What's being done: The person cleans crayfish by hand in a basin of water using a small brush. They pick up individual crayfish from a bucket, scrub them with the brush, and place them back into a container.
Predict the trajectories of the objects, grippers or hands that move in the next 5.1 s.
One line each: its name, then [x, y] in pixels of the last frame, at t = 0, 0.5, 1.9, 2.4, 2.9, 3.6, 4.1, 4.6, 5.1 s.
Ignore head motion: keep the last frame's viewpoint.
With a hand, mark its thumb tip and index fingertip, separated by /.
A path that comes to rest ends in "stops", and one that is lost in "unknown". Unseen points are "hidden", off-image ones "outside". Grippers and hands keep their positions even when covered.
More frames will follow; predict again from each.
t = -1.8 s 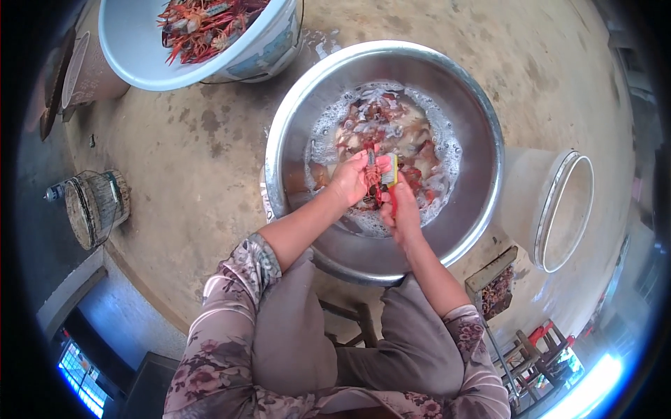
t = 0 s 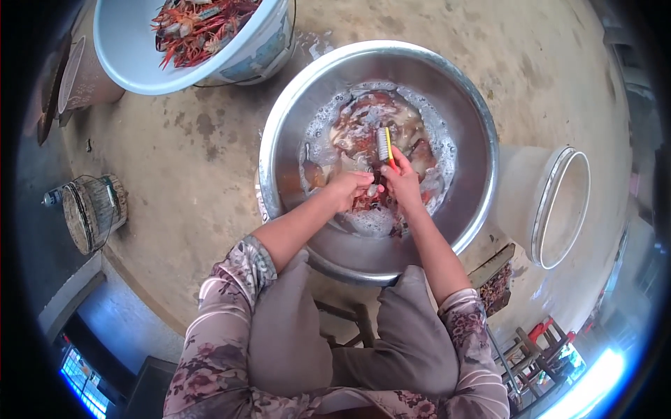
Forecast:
small yellow and red scrub brush: [386, 150] [364, 187] [390, 124] [387, 155] [415, 157] [375, 173] [355, 179] [366, 162] [363, 165]
red crayfish: [376, 183] [353, 184] [353, 146] hidden hidden hidden hidden hidden hidden
red crayfish: hidden hidden hidden hidden [374, 190] [363, 176] [350, 191] [359, 183] [357, 187]
left hand: [371, 182]/[374, 175] [359, 174]/[359, 168] [348, 134]/[351, 140] [227, 60]/[225, 22] [375, 176]/[379, 171] [357, 166]/[364, 159] [350, 163]/[353, 159] stops
right hand: [385, 170]/[391, 150] [375, 198]/[374, 180] [392, 145]/[394, 135] [376, 176]/[377, 167] [392, 171]/[399, 163] [383, 190]/[386, 173] [366, 190]/[369, 171] [367, 182]/[373, 164] [368, 184]/[372, 168]

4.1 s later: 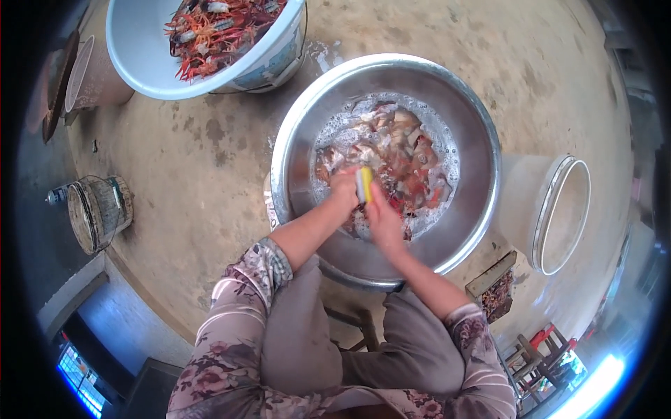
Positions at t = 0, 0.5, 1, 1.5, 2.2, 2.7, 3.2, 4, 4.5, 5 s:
small yellow and red scrub brush: [365, 188] [375, 171] [372, 174] [360, 197] [378, 178] [385, 170] [401, 168] [398, 167] [409, 161] [379, 177]
red crayfish: [359, 199] [368, 192] [366, 195] [355, 205] [370, 200] [377, 199] [366, 186] [384, 193] [389, 194] [376, 198]
left hand: [359, 171]/[362, 168] [362, 170]/[365, 169] [360, 172]/[363, 170] [361, 169]/[363, 167] [359, 175]/[366, 172] [371, 180]/[374, 176] [362, 174]/[369, 170] [387, 187]/[388, 180] [391, 190]/[386, 195] [369, 187]/[372, 184]
right hand: [375, 199]/[378, 180] [376, 191]/[382, 173] [377, 193]/[381, 177] [371, 206]/[375, 185] [379, 199]/[381, 179] [383, 193]/[387, 174] [399, 184]/[404, 164] [393, 182]/[402, 166] [400, 179]/[413, 158] [384, 195]/[387, 179]

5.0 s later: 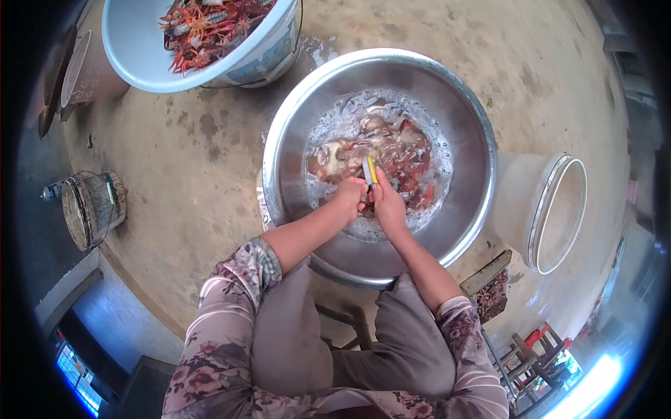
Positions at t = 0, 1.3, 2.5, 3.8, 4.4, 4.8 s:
small yellow and red scrub brush: [370, 174] [385, 164] [365, 193] [370, 174] [385, 162] [397, 160]
red crayfish: [368, 196] [371, 192] [353, 199] [364, 190] [369, 185] [381, 193]
left hand: [361, 184]/[363, 181] [372, 172]/[376, 185] [358, 181]/[367, 177] [362, 179]/[370, 177] [362, 189]/[369, 185] [366, 195]/[368, 195]
right hand: [376, 193]/[379, 176] [380, 182]/[387, 163] [378, 203]/[377, 186] [379, 197]/[380, 179] [389, 179]/[394, 161] [384, 174]/[392, 164]

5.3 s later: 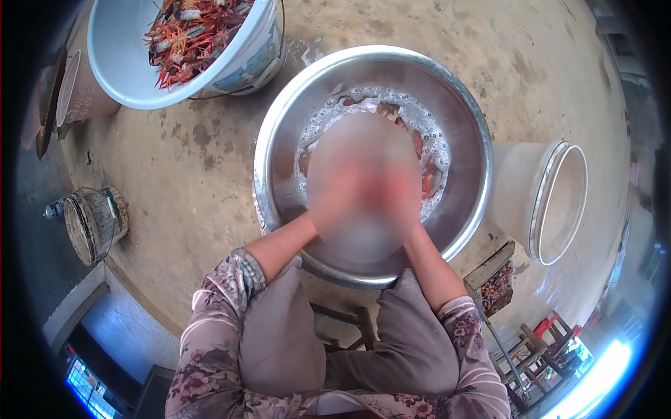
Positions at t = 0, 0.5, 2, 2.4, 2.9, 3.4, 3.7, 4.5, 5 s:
small yellow and red scrub brush: [392, 159] [392, 162] [366, 172] [358, 181] [379, 173] [393, 179] [392, 160] [394, 169] [356, 183]
red crayfish: [370, 187] [362, 185] [359, 188] [349, 187] [356, 175] [358, 173] [385, 186] [358, 176] [351, 197]
left hand: [372, 187]/[372, 181] [355, 167]/[365, 166] [356, 180]/[357, 173] [355, 184]/[354, 176] [361, 180]/[359, 161] [355, 156]/[364, 156] [380, 184]/[391, 167] [351, 162]/[362, 164] [347, 170]/[354, 169]
right hand: [388, 180]/[395, 166] [390, 182]/[402, 164] [374, 193]/[374, 176] [371, 196]/[371, 177] [388, 193]/[389, 177] [398, 191]/[395, 187] [391, 175]/[386, 172] [397, 184]/[399, 169] [368, 201]/[368, 179]

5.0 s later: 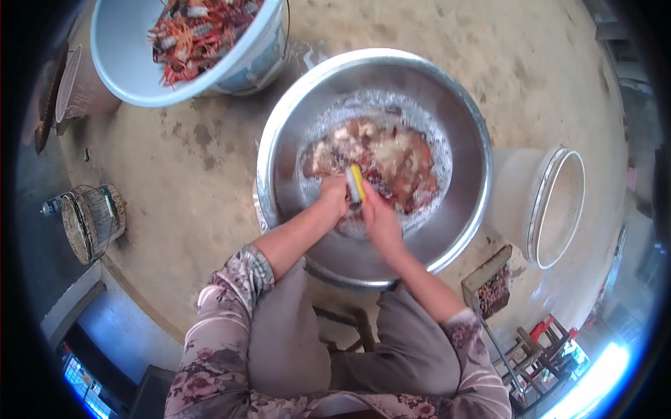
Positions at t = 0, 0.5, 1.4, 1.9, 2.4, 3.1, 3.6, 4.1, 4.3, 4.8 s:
small yellow and red scrub brush: [355, 185] [399, 170] [400, 144] [398, 160] [409, 174] [392, 169] [400, 166] [398, 172] [387, 167] [370, 169]
red crayfish: [350, 199] [361, 183] hidden hidden hidden hidden hidden hidden hidden hidden
red crayfish: hidden hidden hidden hidden hidden [368, 194] [376, 189] [372, 181] [365, 178] [362, 190]
left hand: [346, 173]/[353, 172] [359, 176]/[365, 171] [225, 33]/outside [365, 170]/[375, 160] [365, 184]/[367, 176] [364, 186]/[373, 184] [368, 173]/[378, 179] [367, 170]/[382, 175] [360, 167]/[370, 167] [356, 173]/[363, 175]
right hand: [367, 204]/[368, 182] [401, 184]/[404, 168] [411, 158]/[412, 150] [391, 180]/[391, 182] [401, 191]/[401, 190] [385, 183]/[379, 184] [381, 188]/[384, 185] [375, 193]/[383, 190] [390, 187]/[394, 177] [374, 192]/[376, 176]

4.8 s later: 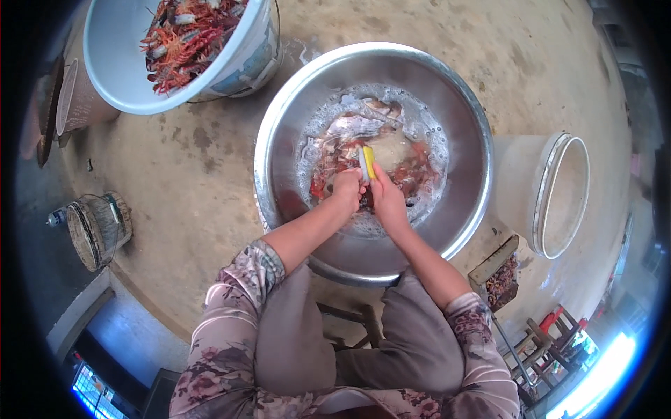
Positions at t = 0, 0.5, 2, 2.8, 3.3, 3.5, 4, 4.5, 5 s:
small yellow and red scrub brush: [368, 166] [361, 168] [397, 159] [392, 160] [391, 169] [395, 171] [386, 177] [362, 169] [356, 185]
red crayfish: [362, 186] [356, 190] [367, 179] [372, 189] [381, 190] [378, 180] [354, 179] [357, 192] [351, 198]
left hand: [355, 170]/[363, 172] [349, 171]/[356, 171] [357, 179]/[366, 169] [365, 183]/[378, 178] [359, 164]/[369, 175] [363, 164]/[380, 171] [350, 165]/[358, 167] [352, 175]/[354, 175] [349, 169]/[350, 170]
right hand: [374, 189]/[374, 172] [367, 193]/[370, 175] [397, 175]/[399, 161] [391, 176]/[396, 161] [394, 186]/[391, 170] [392, 185]/[392, 172] [392, 191]/[392, 179] [367, 188]/[370, 171] [368, 195]/[369, 179]

